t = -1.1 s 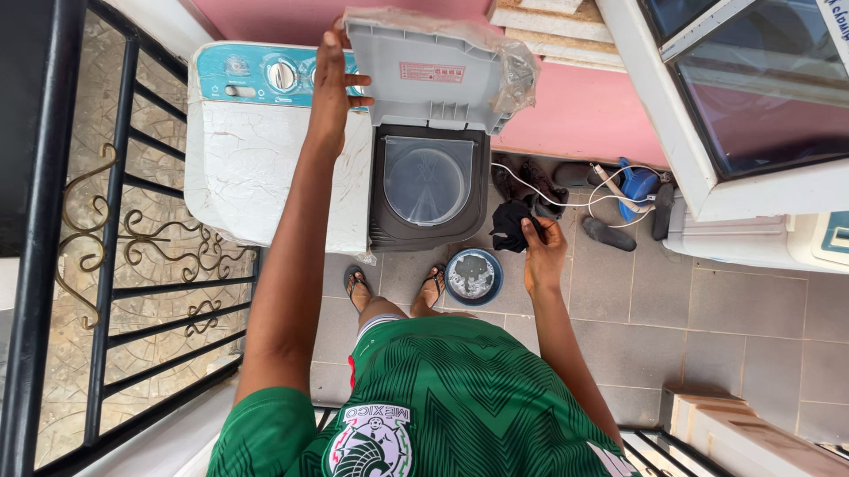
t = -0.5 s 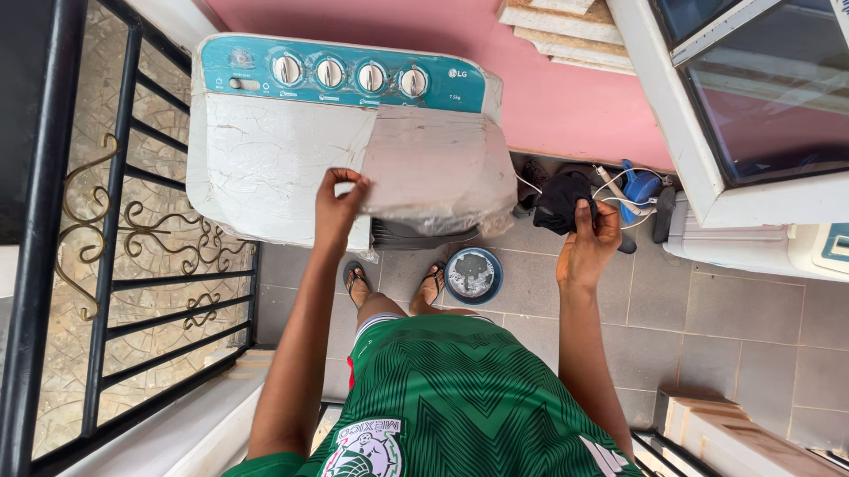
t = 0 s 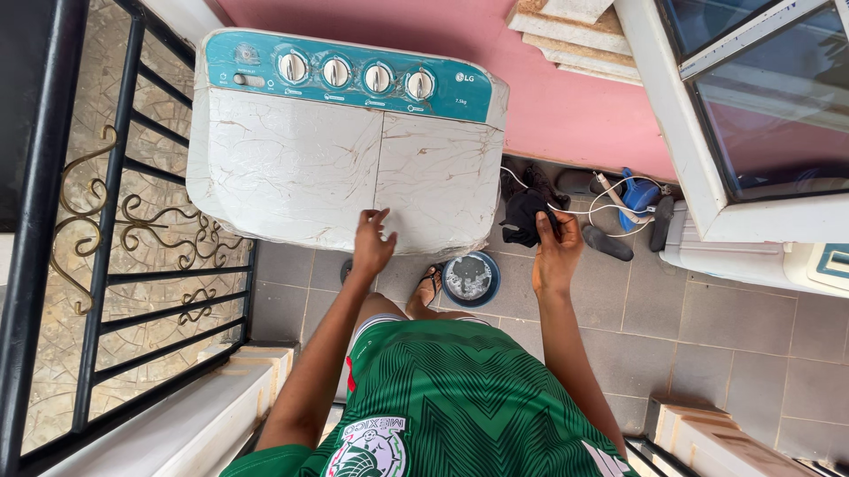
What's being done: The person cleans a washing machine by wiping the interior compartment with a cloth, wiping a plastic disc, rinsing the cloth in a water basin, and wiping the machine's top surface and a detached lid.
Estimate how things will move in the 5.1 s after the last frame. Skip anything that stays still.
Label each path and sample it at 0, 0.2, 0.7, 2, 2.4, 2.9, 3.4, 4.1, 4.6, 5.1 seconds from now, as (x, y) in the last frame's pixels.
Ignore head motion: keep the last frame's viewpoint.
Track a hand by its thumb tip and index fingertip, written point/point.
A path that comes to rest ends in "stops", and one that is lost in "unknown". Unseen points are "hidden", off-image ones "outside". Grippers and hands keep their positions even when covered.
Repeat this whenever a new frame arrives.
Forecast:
black cloth: (528, 216) (505, 214) (450, 152) (451, 94) (451, 66) (357, 46) (351, 129) (325, 177) (325, 200) (528, 206)
large white wash tub lid: (287, 168) (287, 168) (287, 168) (287, 168) (287, 168) (287, 168) (287, 168) (293, 173) (238, 143) (402, 184)
left hand: (395, 236)/(387, 209) (411, 248)/(417, 215) (390, 241)/(416, 206) (381, 234)/(411, 203) (290, 182)/(284, 144) (214, 167)/(191, 136) (235, 182)/(202, 180) (207, 174)/(194, 175) (163, 166)/(173, 161) (285, 260)/(303, 252)
right hand: (541, 217)/(547, 215) (511, 213)/(518, 209) (443, 162)/(446, 150) (441, 124)/(433, 104) (443, 81)/(442, 63) (353, 63)/(340, 54) (352, 161)/(344, 146) (314, 215)/(308, 195) (348, 197)/(337, 194) (530, 209)/(507, 195)

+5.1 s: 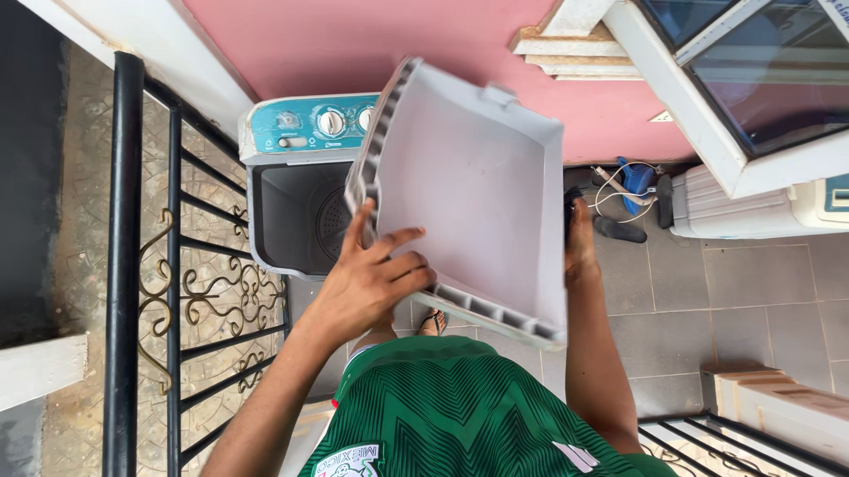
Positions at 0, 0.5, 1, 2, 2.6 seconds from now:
black cloth: (572, 203) (553, 230) (570, 214) (483, 130) (369, 184)
large white wash tub lid: (462, 205) (488, 162) (471, 170) (460, 198) (338, 147)
left hand: (405, 289)/(425, 277) (364, 199)/(344, 162) (356, 199)/(371, 182) (348, 213)/(365, 200) (232, 210)/(256, 193)
right hand: (575, 205)/(549, 197) (545, 225)/(532, 213) (585, 190)/(592, 172) (479, 139)/(482, 109) (369, 202)/(362, 181)

